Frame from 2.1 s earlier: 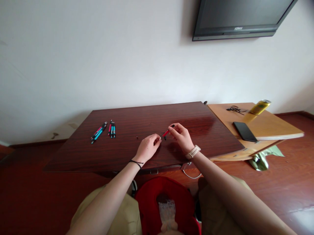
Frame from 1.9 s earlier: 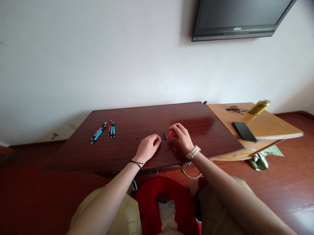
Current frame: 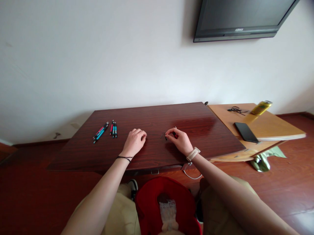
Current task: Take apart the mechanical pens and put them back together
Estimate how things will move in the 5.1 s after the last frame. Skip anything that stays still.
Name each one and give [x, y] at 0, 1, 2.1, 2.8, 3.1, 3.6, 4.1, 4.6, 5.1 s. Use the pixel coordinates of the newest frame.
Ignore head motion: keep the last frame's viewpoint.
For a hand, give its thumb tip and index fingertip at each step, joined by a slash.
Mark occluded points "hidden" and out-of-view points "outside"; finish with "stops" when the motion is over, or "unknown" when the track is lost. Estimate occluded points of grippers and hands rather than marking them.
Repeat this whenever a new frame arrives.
red pen barrel: [172, 135] [166, 136] [170, 133] [177, 132] [176, 130] [174, 131] [173, 131] [173, 133] [173, 134]
left hand: [144, 136]/[146, 138] [146, 137]/[148, 136] [145, 137]/[148, 135] [157, 139]/[163, 137] [160, 139]/[165, 138] [159, 138]/[165, 137] [155, 137]/[162, 134] [150, 137]/[155, 135] [135, 137]/[135, 139]
right hand: [167, 135]/[167, 135] [160, 136]/[160, 136] [170, 129]/[167, 125] [180, 130]/[178, 130] [180, 131]/[177, 129] [176, 137]/[172, 132] [174, 140]/[170, 135] [176, 137]/[172, 133] [189, 136]/[182, 130]

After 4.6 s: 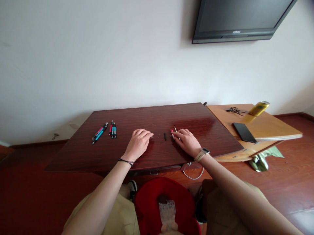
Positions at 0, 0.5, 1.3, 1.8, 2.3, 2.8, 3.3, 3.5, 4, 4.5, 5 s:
left hand: [149, 138]/[155, 136] [134, 137]/[134, 140] [134, 142]/[133, 146] stops
right hand: [175, 138]/[171, 133] [188, 136]/[181, 131] [187, 137]/[183, 131] [188, 138]/[183, 131] [188, 137]/[183, 132] [184, 137]/[180, 133] [181, 139]/[175, 137] [182, 138]/[177, 138] [183, 140]/[180, 140] [179, 135]/[180, 131] [180, 135]/[181, 132]

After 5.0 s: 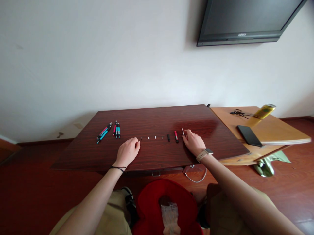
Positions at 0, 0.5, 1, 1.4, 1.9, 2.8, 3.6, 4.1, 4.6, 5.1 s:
left hand: [138, 142]/[137, 146] [138, 142]/[138, 146] [138, 142]/[136, 145] [139, 142]/[137, 146] [139, 143]/[137, 146] [138, 140]/[136, 144] [144, 134]/[142, 135] [150, 138]/[151, 136] [148, 138]/[153, 132] [150, 135]/[150, 137]
right hand: [184, 136]/[185, 133] [184, 136]/[183, 134] [192, 133]/[191, 134] [192, 136]/[192, 139] [190, 137]/[191, 139] [192, 134]/[192, 138] [183, 132]/[182, 135] [181, 134]/[176, 130] [179, 134]/[177, 127] [180, 134]/[178, 127]

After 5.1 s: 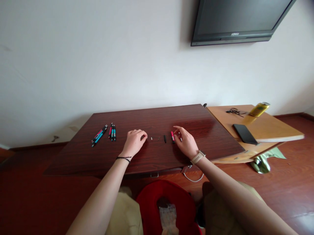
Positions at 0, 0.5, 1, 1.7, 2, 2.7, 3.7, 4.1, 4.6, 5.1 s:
red pen barrel: [173, 137] [173, 137] [173, 137] [173, 137] [173, 137] [173, 137] [171, 135] [163, 139] stops
left hand: [146, 137]/[146, 139] [148, 138]/[149, 140] [146, 138]/[150, 139] [151, 136]/[152, 138] [149, 136]/[150, 138] [150, 139]/[152, 138] [151, 138]/[154, 137] [156, 139]/[158, 139] [156, 139]/[159, 138] [157, 138]/[159, 135]
right hand: [176, 135]/[173, 128] [176, 136]/[172, 130] [176, 136]/[172, 130] [176, 136]/[172, 131] [176, 136]/[172, 131] [176, 136]/[172, 131] [173, 138]/[172, 136] [167, 141]/[163, 140] stops

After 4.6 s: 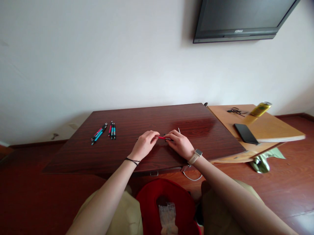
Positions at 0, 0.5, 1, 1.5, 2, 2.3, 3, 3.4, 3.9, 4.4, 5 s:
red pen barrel: [164, 138] [163, 137] [172, 128] [176, 128] [176, 127] [176, 127] [176, 127] [177, 128] [177, 129] [177, 130] [182, 131]
left hand: [157, 138]/[160, 137] [157, 137]/[160, 134] [155, 136]/[158, 135] [155, 138]/[158, 138] [155, 138]/[158, 139] [155, 138]/[158, 139] [154, 139]/[158, 140] [153, 138]/[156, 139] [145, 136]/[150, 135] [134, 137]/[140, 135] [139, 137]/[144, 136]
right hand: [167, 140]/[163, 138] [167, 141]/[163, 137] [172, 132]/[171, 129] [176, 129]/[176, 129] [177, 129]/[176, 128] [177, 130]/[176, 128] [177, 130]/[176, 128] [178, 131]/[176, 129] [178, 131]/[176, 129] [179, 133]/[177, 131] unknown

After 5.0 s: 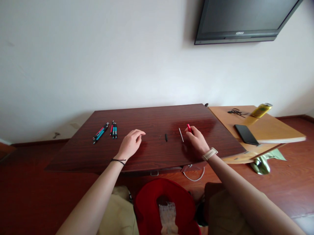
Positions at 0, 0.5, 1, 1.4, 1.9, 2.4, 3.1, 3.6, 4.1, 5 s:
red pen barrel: [183, 131] [185, 132] [177, 134] [170, 139] [171, 135] [171, 136] [167, 140] [168, 138] [169, 136] [168, 135]
thin white pen refill: [181, 135] [179, 133] [170, 135] [164, 141] [162, 137] [162, 137] [163, 140] [162, 137] stops
left hand: [140, 136]/[146, 136] [147, 137]/[154, 137] [155, 139]/[157, 135] [160, 141]/[160, 142] [154, 138]/[155, 140] [154, 138]/[155, 140] [161, 140]/[161, 142] [158, 137]/[159, 139] stops

